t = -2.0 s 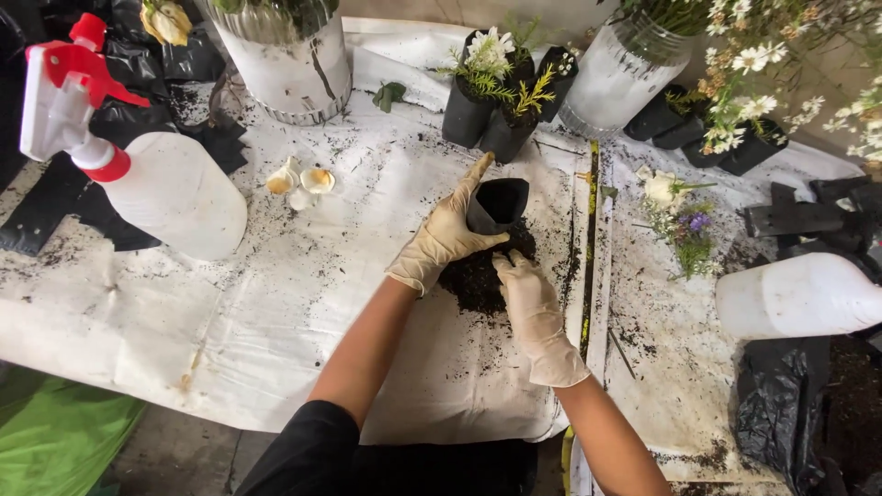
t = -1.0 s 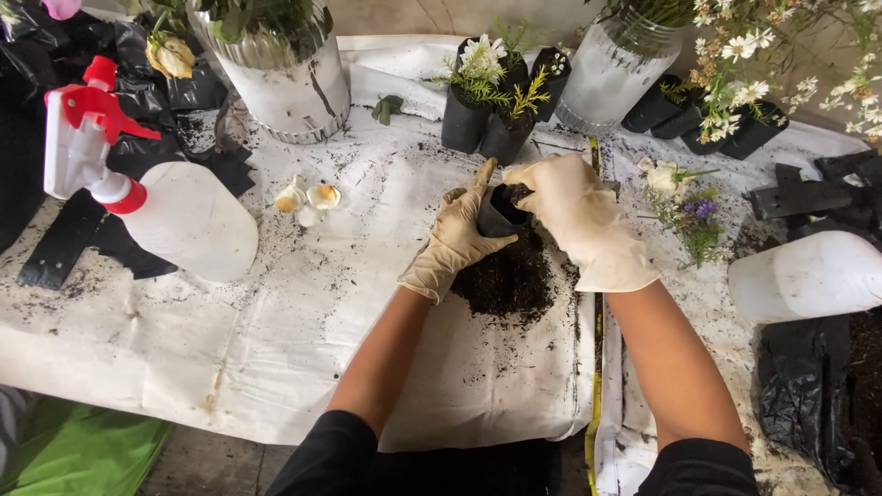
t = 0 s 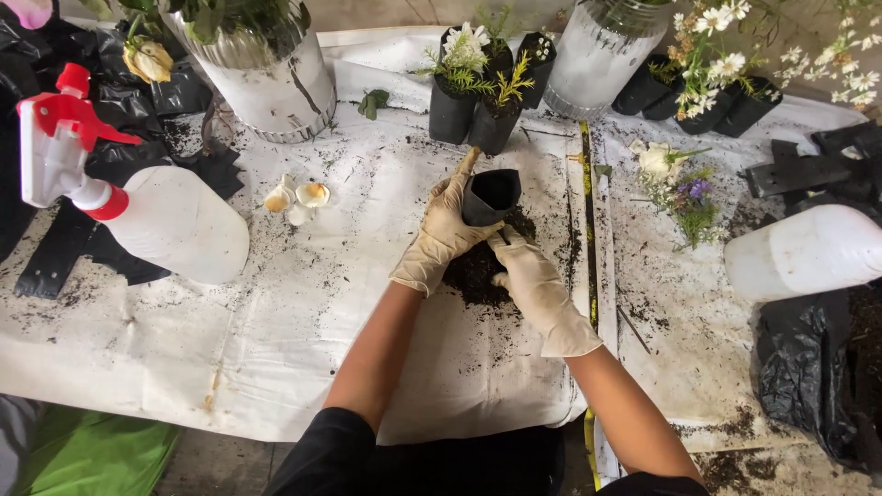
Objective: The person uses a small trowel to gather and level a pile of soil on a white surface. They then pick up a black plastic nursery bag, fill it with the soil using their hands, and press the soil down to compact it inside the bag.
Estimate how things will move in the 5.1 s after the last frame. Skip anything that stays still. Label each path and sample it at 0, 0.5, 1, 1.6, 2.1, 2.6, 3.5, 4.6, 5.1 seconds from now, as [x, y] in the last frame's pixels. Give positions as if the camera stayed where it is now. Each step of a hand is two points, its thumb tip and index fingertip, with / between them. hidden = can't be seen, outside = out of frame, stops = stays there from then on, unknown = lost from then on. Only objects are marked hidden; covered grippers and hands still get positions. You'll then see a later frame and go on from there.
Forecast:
left hand: [503, 224]/[472, 150] [506, 221]/[476, 146] [508, 220]/[478, 148] [514, 214]/[481, 138] [516, 211]/[477, 138] [509, 211]/[475, 136] [513, 202]/[460, 141] [502, 221]/[473, 135] [510, 219]/[476, 139]
right hand: [496, 246]/[489, 230] [511, 265]/[510, 241] [521, 196]/[520, 170] [548, 186]/[538, 170] [469, 277]/[468, 237] [518, 253]/[500, 249] [502, 171]/[486, 148] [499, 223]/[501, 222] [516, 204]/[505, 178]

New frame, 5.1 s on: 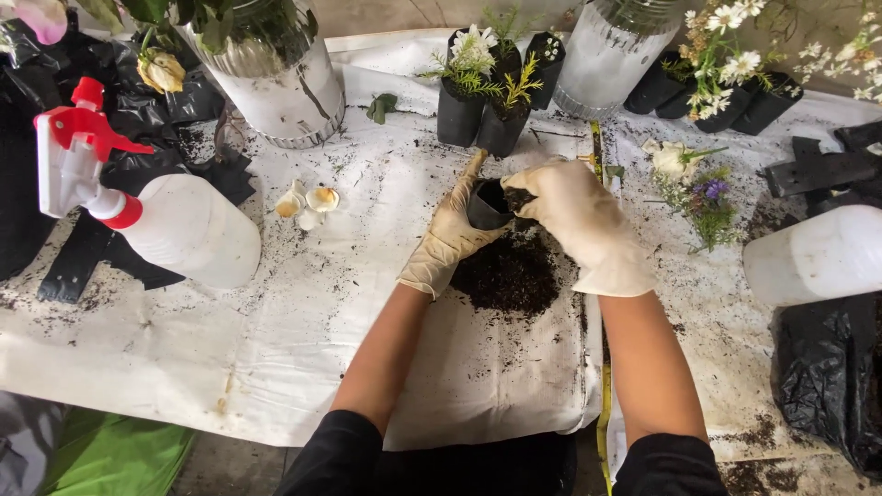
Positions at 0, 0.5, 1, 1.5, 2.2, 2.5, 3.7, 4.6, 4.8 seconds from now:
black plastic nursery bag: [489, 205] [488, 200] [483, 200] [508, 220] [529, 219] [538, 228] [523, 231] [533, 235] [545, 237]
left hand: [517, 222]/[482, 142] [502, 217]/[493, 151] [513, 230]/[479, 145] [531, 241]/[506, 164] [530, 253]/[536, 221] [546, 264]/[546, 235] [519, 249]/[522, 226] [568, 288]/[526, 244] [571, 280]/[523, 237]
right hand: [522, 207]/[511, 181] [507, 194]/[491, 156] [505, 210]/[492, 185] [550, 233]/[537, 226] [484, 256]/[530, 190] [505, 255]/[529, 204] [545, 215]/[517, 220] [556, 273]/[525, 217] [572, 246]/[545, 214]

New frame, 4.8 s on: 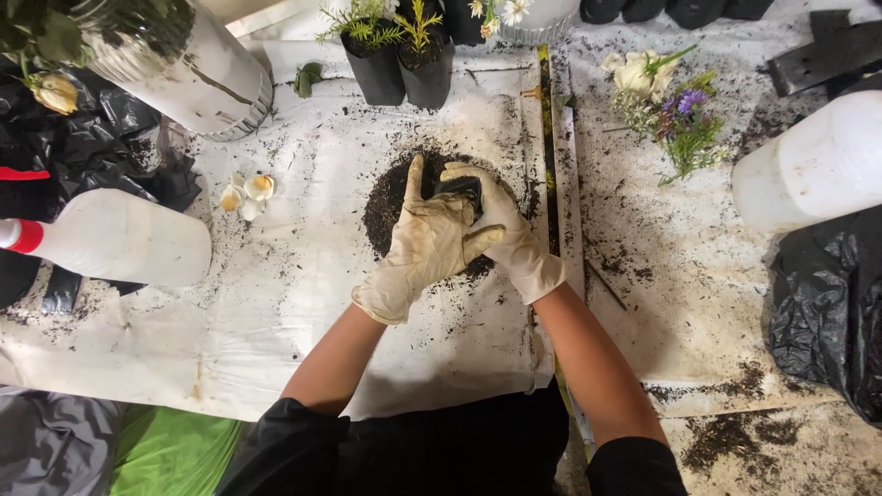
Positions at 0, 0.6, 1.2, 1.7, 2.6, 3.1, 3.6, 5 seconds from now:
black plastic nursery bag: [462, 194] [454, 203] stops
left hand: [500, 237]/[450, 196] [453, 227]/[444, 203] [448, 205]/[437, 177] [396, 126]/[407, 112] [451, 211]/[433, 227] [433, 192]/[430, 188] [425, 185]/[420, 180] [456, 177]/[423, 164]
right hand: [483, 201]/[452, 170] [434, 227]/[459, 184] [433, 230]/[449, 192] [433, 238]/[453, 191] [440, 234]/[451, 195] [424, 245]/[449, 190] [430, 245]/[447, 187] [436, 243]/[453, 190]

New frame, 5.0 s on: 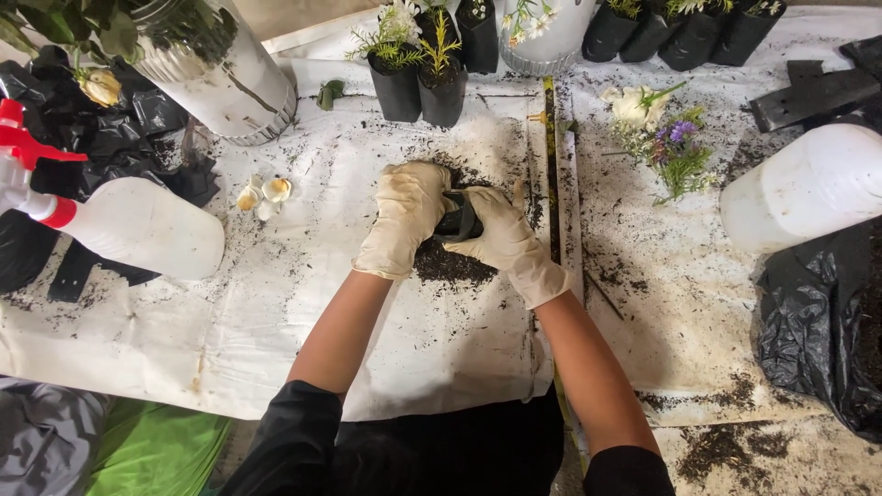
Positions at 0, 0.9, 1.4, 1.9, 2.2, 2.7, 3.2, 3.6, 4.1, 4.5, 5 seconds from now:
left hand: [463, 189]/[433, 175] [458, 184]/[429, 168] [450, 191]/[422, 172] [464, 209]/[438, 190] [465, 206]/[438, 185] [452, 199]/[426, 176] [461, 212]/[435, 188] [462, 215]/[437, 189] [469, 221]/[446, 192] [469, 200]/[437, 175] [465, 202]/[437, 174]
right hand: [443, 246]/[461, 198] [435, 253]/[462, 197] [435, 254]/[448, 195] [429, 238]/[457, 199] [430, 255]/[454, 200] [444, 243]/[453, 204] [456, 228]/[458, 220] [462, 212]/[481, 187] [469, 208]/[500, 185] [476, 204]/[509, 189] [474, 208]/[506, 192]

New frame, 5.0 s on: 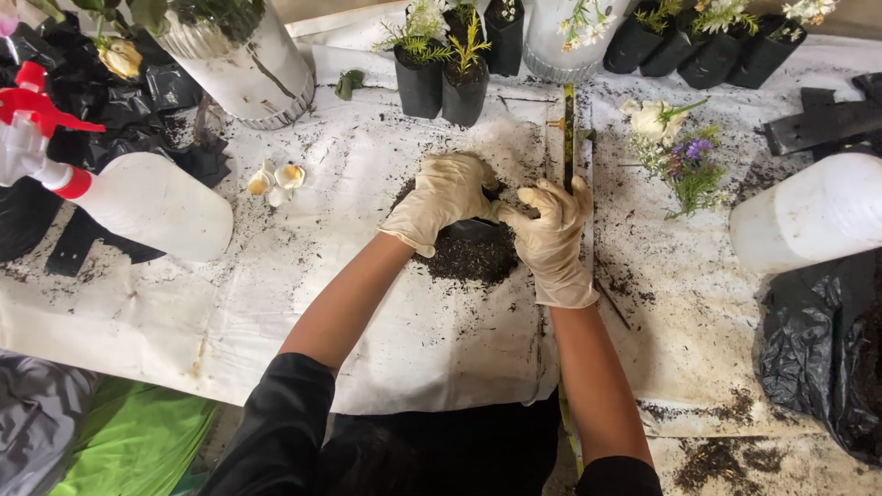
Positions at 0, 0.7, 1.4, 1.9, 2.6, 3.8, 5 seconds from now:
black plastic nursery bag: [475, 223] [476, 222] [475, 231] [470, 216] [464, 214] [461, 215] [454, 224]
left hand: [482, 203]/[455, 172] [494, 201]/[468, 170] [477, 199]/[460, 176] [449, 224]/[457, 192] [459, 247]/[467, 221] [460, 218]/[445, 217] [442, 219]/[436, 211]
right hand: [493, 209]/[528, 196] [494, 206]/[530, 190] [493, 205]/[520, 191] [510, 212]/[499, 202] [452, 256]/[468, 240] [446, 250]/[465, 237] [452, 247]/[460, 221]

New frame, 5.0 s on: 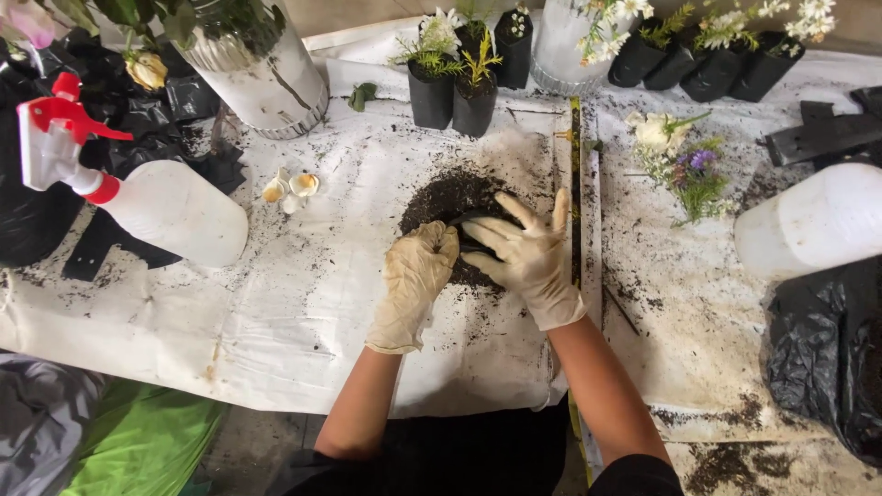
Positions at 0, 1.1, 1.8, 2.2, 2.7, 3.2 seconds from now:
black plastic nursery bag: [466, 233] [485, 229] [476, 231] [505, 208] [549, 182] [532, 192]
left hand: [454, 227]/[448, 220] [478, 261]/[471, 255] [429, 180]/[410, 168] [435, 157]/[439, 180] [454, 239]/[436, 191] [462, 251]/[447, 192]
right hand: [464, 255]/[472, 230] [473, 273]/[497, 191] [454, 260]/[471, 209] [502, 235]/[488, 207] [563, 169]/[536, 168] [549, 187]/[526, 177]

